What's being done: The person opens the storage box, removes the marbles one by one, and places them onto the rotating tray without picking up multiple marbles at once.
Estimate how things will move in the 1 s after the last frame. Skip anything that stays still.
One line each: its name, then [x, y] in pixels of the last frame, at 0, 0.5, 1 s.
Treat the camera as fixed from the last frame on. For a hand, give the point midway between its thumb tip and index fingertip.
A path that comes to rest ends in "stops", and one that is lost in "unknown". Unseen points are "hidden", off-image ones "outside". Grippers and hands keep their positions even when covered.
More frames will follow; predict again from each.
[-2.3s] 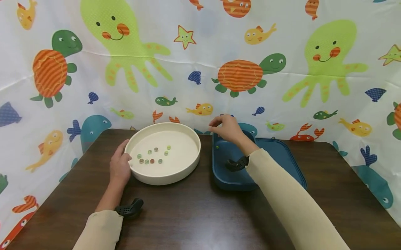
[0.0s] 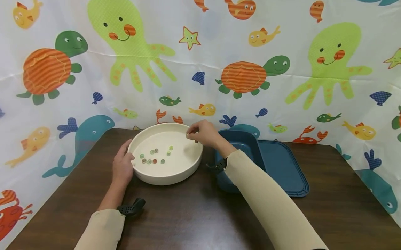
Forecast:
small green glass marble: [187, 135] [167, 144] [163, 148]
right hand: [176, 135] [156, 143] [152, 146]

